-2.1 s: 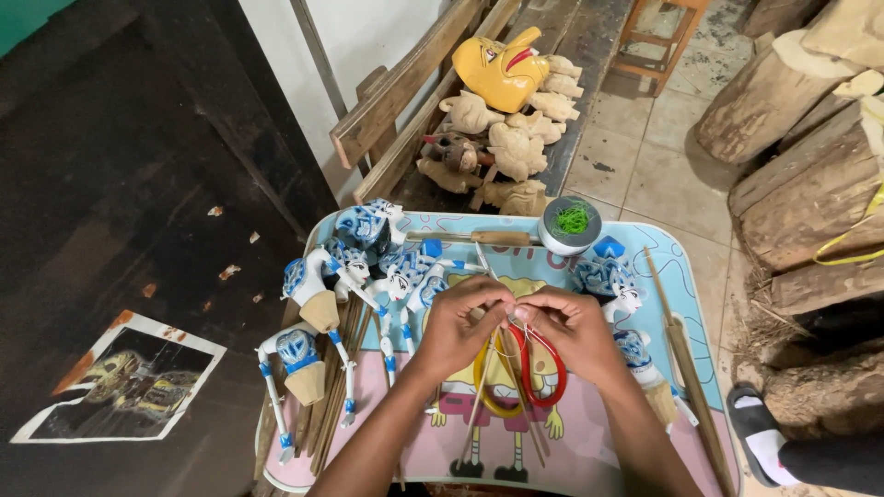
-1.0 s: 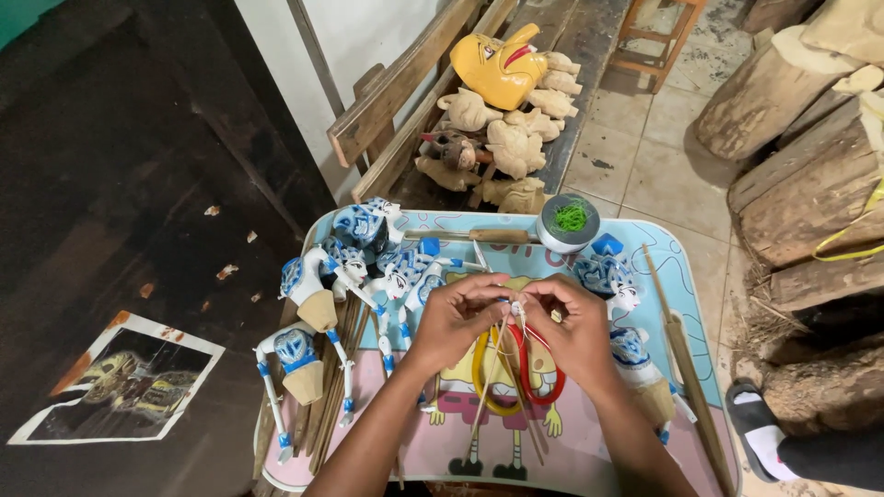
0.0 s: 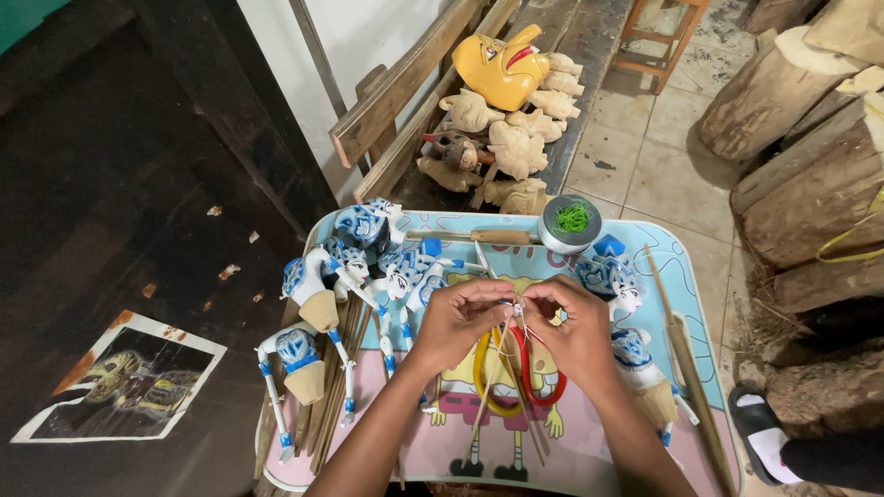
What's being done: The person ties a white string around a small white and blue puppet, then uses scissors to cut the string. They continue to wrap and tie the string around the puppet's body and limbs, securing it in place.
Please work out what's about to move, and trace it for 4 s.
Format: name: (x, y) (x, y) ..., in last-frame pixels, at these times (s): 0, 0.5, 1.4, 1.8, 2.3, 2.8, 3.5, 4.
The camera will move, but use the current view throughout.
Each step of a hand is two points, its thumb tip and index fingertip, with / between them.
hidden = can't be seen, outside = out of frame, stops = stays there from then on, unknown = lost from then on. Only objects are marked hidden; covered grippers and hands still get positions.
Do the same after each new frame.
white string: (518, 313) (518, 312) (517, 313) (515, 312) (514, 316) (509, 315) (498, 316) (472, 301)
white and blue puppet: (428, 287) (428, 286) (427, 287) (427, 288) (429, 290) (430, 291) (427, 287) (446, 299)
thin wooden rod: (488, 380) (488, 382) (489, 381) (489, 382) (488, 385) (481, 398) (469, 400) (457, 401)
left hand: (512, 311)/(512, 282) (512, 313)/(516, 289) (512, 313)/(514, 289) (501, 301)/(508, 289) (501, 299)/(512, 298) (496, 298)/(505, 303) (482, 299)/(489, 291) (427, 269)/(428, 290)
right hand: (525, 301)/(522, 299) (525, 303)/(522, 303) (525, 300)/(518, 299) (519, 300)/(514, 299) (515, 303)/(511, 298) (512, 313)/(510, 300) (516, 325)/(513, 320) (508, 332)/(506, 324)

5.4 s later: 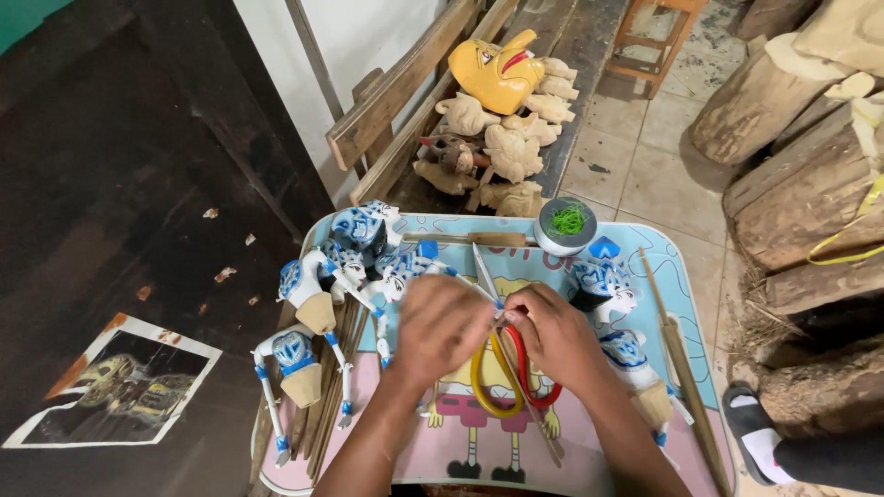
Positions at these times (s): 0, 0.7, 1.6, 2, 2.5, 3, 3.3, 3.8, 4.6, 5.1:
white string: (499, 316) (501, 317) (497, 317) (506, 320) (518, 323) (486, 319) (499, 315) stops
white and blue puppet: (437, 276) (425, 288) (427, 289) stops
thin wooden rod: hidden (470, 403) (470, 402) (458, 421) (454, 415) (450, 408) (445, 403) hidden hidden (427, 418)
left hand: (491, 318)/(484, 307) (506, 312)/(509, 312) (500, 301)/(501, 304) (523, 338)/(524, 335) (510, 309)/(519, 330) (508, 323)/(504, 326) (510, 326)/(498, 320) (499, 324)/(500, 318) (495, 316)/(499, 317) (493, 313)/(494, 313)
right hand: (509, 314)/(510, 312) (511, 309)/(510, 307) (505, 308)/(501, 298) (514, 300)/(508, 298) (519, 298)/(517, 293) (498, 320)/(492, 327) (510, 308)/(508, 299) (507, 307)/(496, 297) (508, 307)/(497, 309) (507, 307)/(496, 309)

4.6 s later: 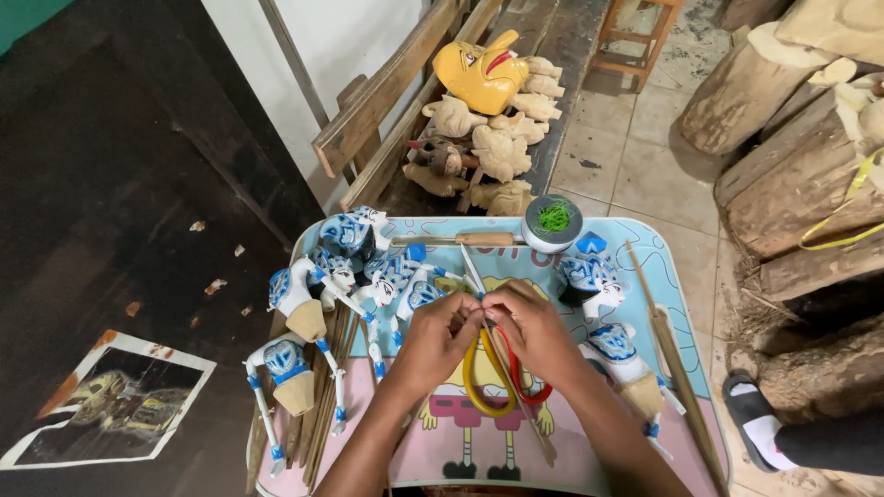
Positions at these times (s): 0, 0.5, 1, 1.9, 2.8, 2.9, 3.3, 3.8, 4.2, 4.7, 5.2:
white string: (483, 315) (483, 312) (482, 311) (491, 314) (487, 313) (488, 313) (517, 307) (485, 323) (486, 317) (501, 322) (504, 316)
thin wooden rod: hidden (416, 420) (449, 408) (484, 405) (477, 409) (477, 408) (478, 409) (476, 407) (477, 409) (479, 409) (494, 405)
right hand: (492, 306)/(482, 308) (491, 305)/(480, 308) (489, 303)/(482, 301) (486, 310)/(483, 311) (490, 319)/(479, 282) (491, 337)/(482, 299) (588, 273)/(569, 245) (489, 321)/(470, 307) (494, 322)/(485, 319) (500, 330)/(499, 329) (497, 325)/(493, 319)

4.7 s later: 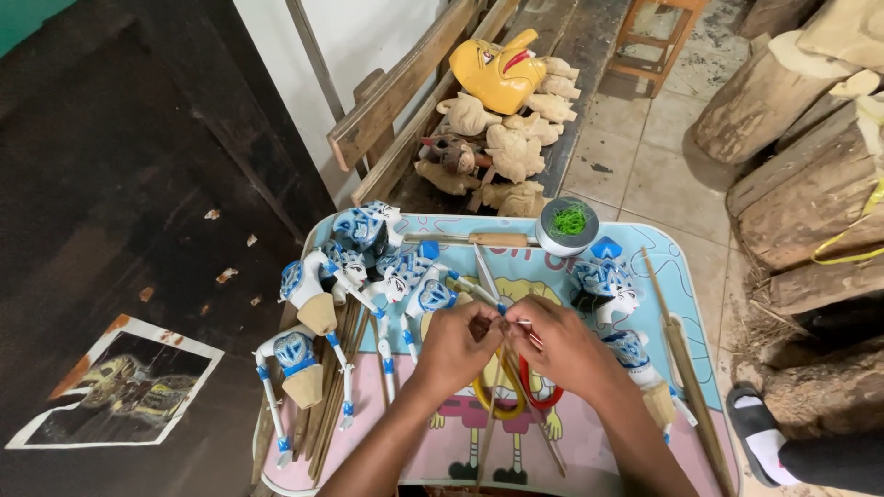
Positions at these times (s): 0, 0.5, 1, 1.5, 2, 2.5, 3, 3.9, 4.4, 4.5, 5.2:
white string: (515, 323) (519, 318) (516, 315) (512, 314) (505, 311) (510, 311) (506, 309) (507, 313) (509, 314) (509, 314) (501, 298)
thin wooden rod: (490, 410) (505, 406) (463, 429) (463, 430) (461, 432) (461, 432) (460, 433) (463, 422) (457, 424) (457, 424) (450, 435)
left hand: (499, 325)/(501, 324) (503, 319)/(511, 317) (491, 311)/(497, 312) (492, 311)/(498, 313) (495, 311)/(499, 314) (497, 314)/(498, 315) (500, 314)/(504, 316) (496, 309)/(509, 294) (502, 308)/(512, 300) (498, 310)/(504, 301) (492, 303)/(496, 300)
right hand: (514, 331)/(514, 330) (511, 326)/(508, 319) (512, 321)/(504, 316) (512, 317)/(507, 316) (512, 314)/(506, 313) (517, 317)/(514, 310) (513, 315)/(515, 297) (515, 317)/(512, 312) (516, 312)/(514, 305) (513, 308)/(507, 304) (533, 291)/(531, 276)

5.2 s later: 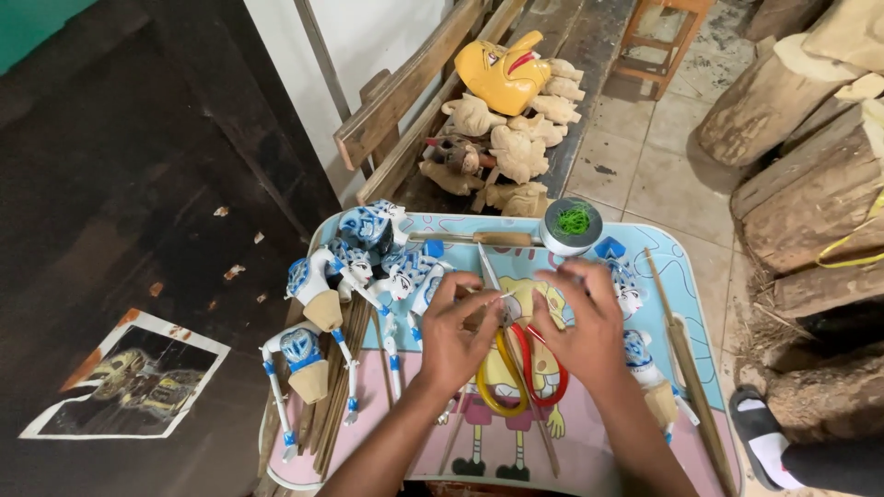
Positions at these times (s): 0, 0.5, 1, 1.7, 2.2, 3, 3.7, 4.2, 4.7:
scissors with red and yellow handles: (511, 337) (508, 334) (505, 330) (506, 324) (509, 310) (528, 287) (532, 278) (529, 292) (522, 320)
white string: (506, 295) (493, 286) (494, 284) (490, 282) (467, 269) (460, 253) (494, 251) (480, 257) (466, 252)
white and blue puppet: (431, 291) (430, 286) (433, 284) (431, 283) (416, 278) (404, 279) (414, 280) stops
thin wooden rod: (454, 429) (455, 429) hidden hidden hidden (458, 373) (464, 369) (471, 361) (468, 356)
left hand: (497, 300)/(501, 297) (485, 292)/(489, 288) (489, 291)/(490, 290) (482, 290)/(485, 286) (463, 283)/(464, 282) (439, 283)/(445, 278) (468, 282)/(469, 268) (464, 277)/(453, 259) (436, 269)/(431, 252)
right hand: (538, 289)/(536, 274) (523, 342)/(518, 329) (495, 365)/(520, 329) (515, 369)/(521, 341) (516, 359)/(533, 288) (523, 323)/(555, 264) (528, 330)/(548, 265) (526, 326)/(537, 287) (525, 335)/(515, 345)

